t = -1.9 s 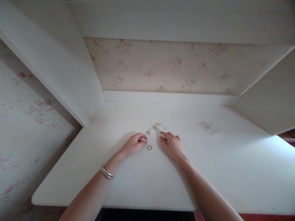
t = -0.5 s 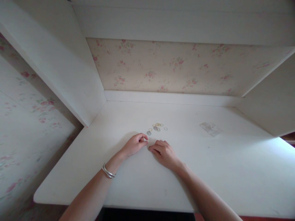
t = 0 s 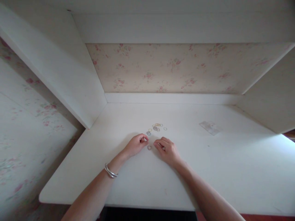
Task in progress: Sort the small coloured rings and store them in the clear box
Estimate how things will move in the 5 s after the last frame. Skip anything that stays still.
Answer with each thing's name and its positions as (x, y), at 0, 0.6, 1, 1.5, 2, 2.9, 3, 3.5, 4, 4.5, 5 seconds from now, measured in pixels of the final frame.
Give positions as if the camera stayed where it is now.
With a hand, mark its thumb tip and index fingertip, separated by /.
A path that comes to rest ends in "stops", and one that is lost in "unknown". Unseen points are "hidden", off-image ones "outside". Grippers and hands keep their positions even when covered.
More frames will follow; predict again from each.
pink ring: hidden (159, 130) (159, 130) (154, 137) (152, 147) (151, 147) (150, 147) (149, 145) (149, 145) (147, 145) hidden
left hand: (148, 142)/(148, 141) (158, 131)/(159, 131) (160, 130)/(159, 132) (154, 137)/(155, 137) (149, 150)/(152, 149) (149, 149)/(150, 149) (149, 148)/(150, 149) (148, 147)/(149, 147) (147, 145)/(149, 146) (143, 138)/(144, 140) (143, 139)/(145, 141)
right hand: (155, 144)/(153, 145) (166, 136)/(163, 136) (165, 136)/(162, 137) (164, 138)/(161, 139) (162, 138)/(160, 139) (161, 140)/(158, 141) (161, 140)/(158, 141) (160, 140)/(158, 142) (160, 141)/(158, 142) (153, 137)/(150, 137) (149, 133)/(149, 136)

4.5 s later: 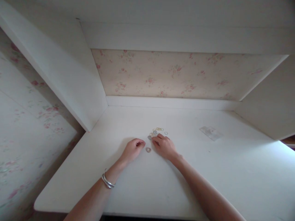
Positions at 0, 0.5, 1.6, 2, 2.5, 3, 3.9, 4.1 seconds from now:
blue ring: (150, 137) (148, 136) (155, 150) (155, 150) (155, 150) (155, 150) hidden hidden
blue ring: hidden hidden (150, 137) (150, 137) (150, 137) (152, 135) (157, 149) (157, 150)
left hand: (145, 143)/(146, 144) (144, 144)/(146, 145) (146, 144)/(147, 146) (146, 145)/(148, 147) (148, 139)/(150, 138) (150, 139)/(152, 137) (156, 150)/(156, 151) (156, 149)/(156, 151)
right hand: (155, 141)/(152, 141) (151, 137)/(151, 140) (158, 151)/(156, 153) (161, 142)/(159, 144) (159, 140)/(157, 143) (160, 143)/(157, 145) (162, 143)/(159, 146) (162, 143)/(160, 146)

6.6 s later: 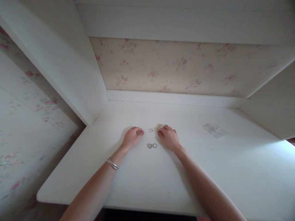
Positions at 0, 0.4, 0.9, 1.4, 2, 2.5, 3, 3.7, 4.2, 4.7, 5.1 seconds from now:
blue ring: (158, 131) (158, 131) (159, 132) (155, 145) (155, 145) (155, 145) hidden hidden hidden hidden hidden
blue ring: hidden hidden hidden (158, 133) (158, 133) (158, 134) (157, 145) (156, 146) (156, 146) hidden hidden
blue ring: hidden hidden hidden hidden hidden hidden hidden (162, 131) (158, 131) (159, 143) (155, 146)
yellow ring: hidden hidden hidden hidden hidden hidden hidden (159, 129) (158, 133) (157, 139) (155, 141)
left hand: (143, 132)/(143, 132) (143, 132)/(143, 132) (143, 132)/(143, 133) (143, 132)/(143, 133) (157, 136)/(157, 137) (157, 135)/(158, 138) (157, 145)/(158, 148) (144, 133)/(145, 134) stops
right hand: (160, 132)/(158, 133) (161, 133)/(159, 134) (160, 133)/(159, 134) (159, 147)/(156, 147) (170, 136)/(167, 136) (171, 136)/(167, 136) (170, 136)/(166, 136) (166, 135)/(164, 136) (159, 131)/(159, 133) (160, 143)/(159, 145) (158, 149)/(157, 151)

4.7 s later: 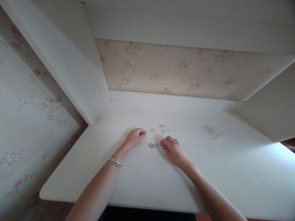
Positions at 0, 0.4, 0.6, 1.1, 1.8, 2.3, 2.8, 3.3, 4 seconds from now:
pink ring: (152, 130) (152, 130) (152, 130) (152, 130) (152, 130) (152, 131) (150, 136) (156, 146) (152, 146)
left hand: (145, 134)/(146, 134) (146, 134)/(146, 134) (146, 134)/(146, 134) (146, 134)/(146, 134) (145, 135)/(146, 134) (151, 134)/(153, 132) (150, 136)/(150, 138) (158, 144)/(159, 147) (151, 135)/(151, 136)
right hand: (162, 143)/(160, 144) (160, 149)/(158, 150) (159, 149)/(158, 151) (160, 148)/(159, 149) (161, 142)/(158, 143) (168, 138)/(165, 138) (170, 140)/(167, 140) (170, 140)/(166, 140) (168, 136)/(165, 132)

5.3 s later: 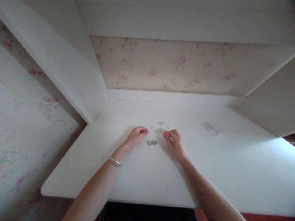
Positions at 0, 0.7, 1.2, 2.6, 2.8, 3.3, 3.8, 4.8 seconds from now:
yellow ring: (159, 131) (159, 131) (159, 131) (164, 138) (161, 142) (161, 142) hidden hidden
pink ring: (164, 133) (149, 143) (149, 142) hidden hidden hidden hidden hidden
yellow ring: (153, 128) (153, 128) (153, 128) (153, 128) (153, 128) (154, 131) (162, 141) (160, 143)
left hand: (148, 131)/(149, 132) (148, 131)/(149, 132) (149, 132)/(149, 132) (150, 132)/(150, 133) (153, 130)/(154, 129) (155, 131)/(155, 133) (163, 140)/(163, 143) (149, 130)/(149, 131)
right hand: (165, 134)/(163, 134) (151, 144)/(149, 144) (162, 133)/(161, 132) (166, 137)/(164, 138) (168, 135)/(165, 136) (168, 134)/(165, 136) (168, 135)/(165, 136) (166, 128)/(164, 128)

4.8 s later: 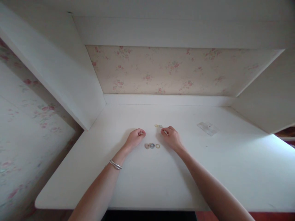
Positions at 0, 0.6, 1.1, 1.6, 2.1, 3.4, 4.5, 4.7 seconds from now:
yellow ring: (157, 126) (155, 126) (157, 126) (158, 144) (157, 146) (160, 145) hidden hidden
yellow ring: hidden hidden hidden (157, 128) (157, 128) (159, 128) (159, 146) (159, 146)
left hand: (146, 133)/(146, 135) (145, 134)/(146, 134) (145, 134)/(146, 134) (145, 134)/(146, 135) (145, 134)/(146, 135) (159, 130)/(160, 131) (159, 144)/(160, 147) (151, 135)/(152, 136)
right hand: (163, 131)/(161, 131) (156, 126)/(156, 129) (158, 127)/(156, 129) (161, 144)/(159, 145) (160, 147)/(157, 148) (172, 137)/(168, 138) (168, 138)/(165, 139) (167, 138)/(165, 139)

